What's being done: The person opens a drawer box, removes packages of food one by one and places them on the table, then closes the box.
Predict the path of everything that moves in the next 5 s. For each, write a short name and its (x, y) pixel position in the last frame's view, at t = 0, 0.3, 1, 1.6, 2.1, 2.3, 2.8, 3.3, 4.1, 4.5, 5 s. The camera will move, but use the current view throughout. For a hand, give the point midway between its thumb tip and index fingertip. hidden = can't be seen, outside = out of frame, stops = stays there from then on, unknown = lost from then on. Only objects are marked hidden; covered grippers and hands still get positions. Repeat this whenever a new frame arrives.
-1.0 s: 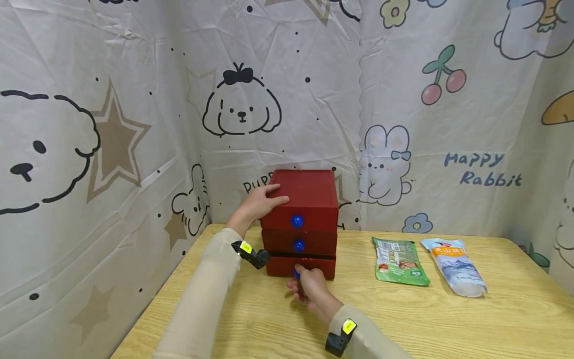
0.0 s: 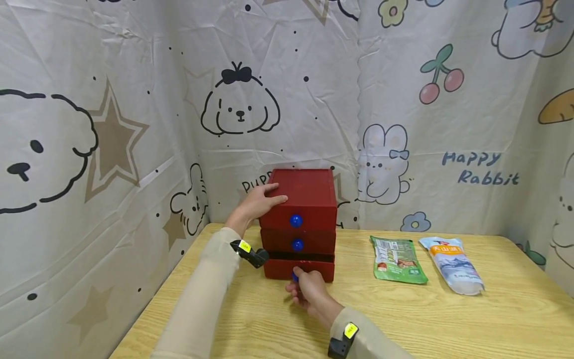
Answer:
red bottom drawer with blue knob: (300, 265) (300, 267) (299, 270) (299, 273) (298, 275) (298, 276) (298, 276) (298, 278) (297, 280) (298, 281) (298, 285)
right hand: (292, 272) (292, 274) (291, 278) (290, 281) (290, 283) (290, 283) (290, 285) (290, 287) (290, 289) (290, 291) (290, 295)

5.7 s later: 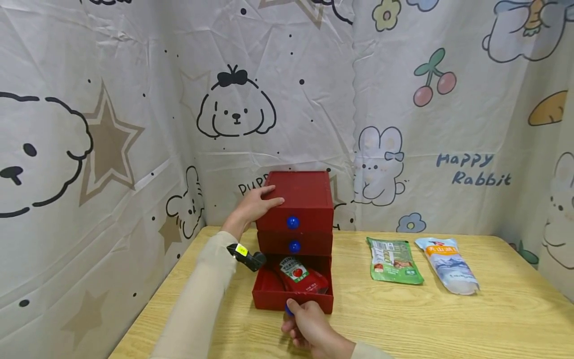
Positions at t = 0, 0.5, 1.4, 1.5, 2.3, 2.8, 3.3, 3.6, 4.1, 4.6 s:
red bottom drawer with blue knob: (292, 293) (292, 295) (293, 303) stops
right hand: (284, 305) (286, 308) (287, 316) (286, 318) (287, 320) (301, 324) (294, 282) (288, 276) (284, 274) (281, 279)

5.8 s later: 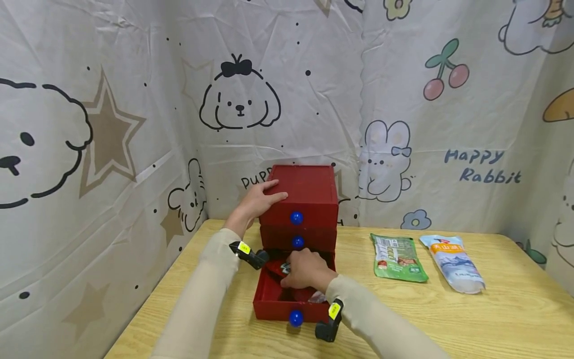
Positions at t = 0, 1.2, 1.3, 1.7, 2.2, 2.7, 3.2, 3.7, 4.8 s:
red Heinz ketchup pouch: (296, 275) (298, 276) (298, 276) (300, 278) (302, 278) (309, 278) (319, 281) (332, 285) (390, 283)
right hand: (286, 276) (285, 274) (286, 275) (288, 275) (290, 275) (296, 274) (305, 278) (317, 281) (370, 275)

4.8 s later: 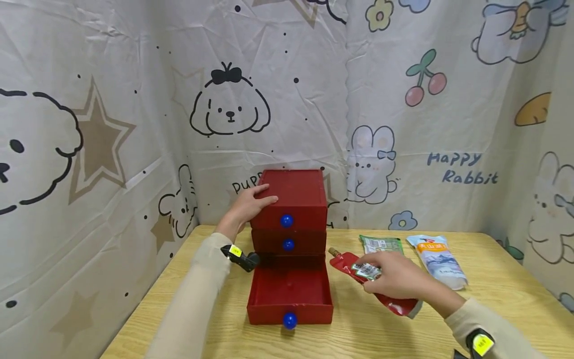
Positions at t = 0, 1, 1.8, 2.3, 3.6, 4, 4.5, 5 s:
red Heinz ketchup pouch: (377, 280) (409, 297) (414, 317) (414, 321) stops
right hand: (358, 274) (387, 286) (391, 300) (393, 305) (337, 309) (297, 323) (289, 321) (284, 319)

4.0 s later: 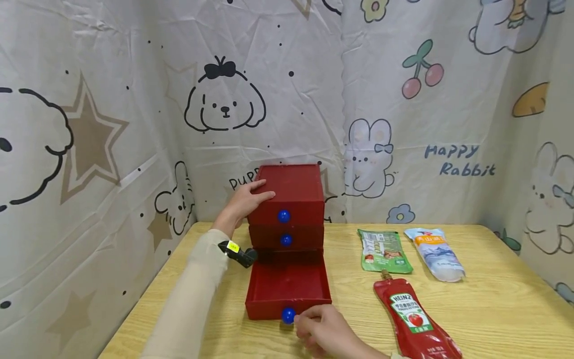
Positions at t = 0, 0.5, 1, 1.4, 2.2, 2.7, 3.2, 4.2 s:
red bottom drawer with blue knob: (288, 300) (288, 299) (286, 298) (284, 293) (283, 282) (284, 279) (284, 275) (286, 269)
right hand: (295, 318) (287, 316) (282, 314) (279, 307) (278, 295) (278, 292) (279, 287) (280, 280)

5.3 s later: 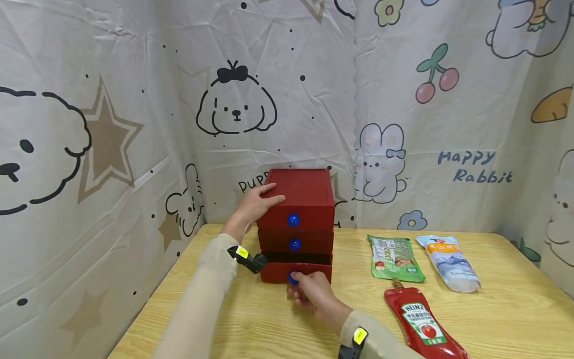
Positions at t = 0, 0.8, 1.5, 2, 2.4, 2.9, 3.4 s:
right hand: (290, 275) (292, 268) (293, 266) (292, 265) (293, 264) (296, 266) (345, 252)

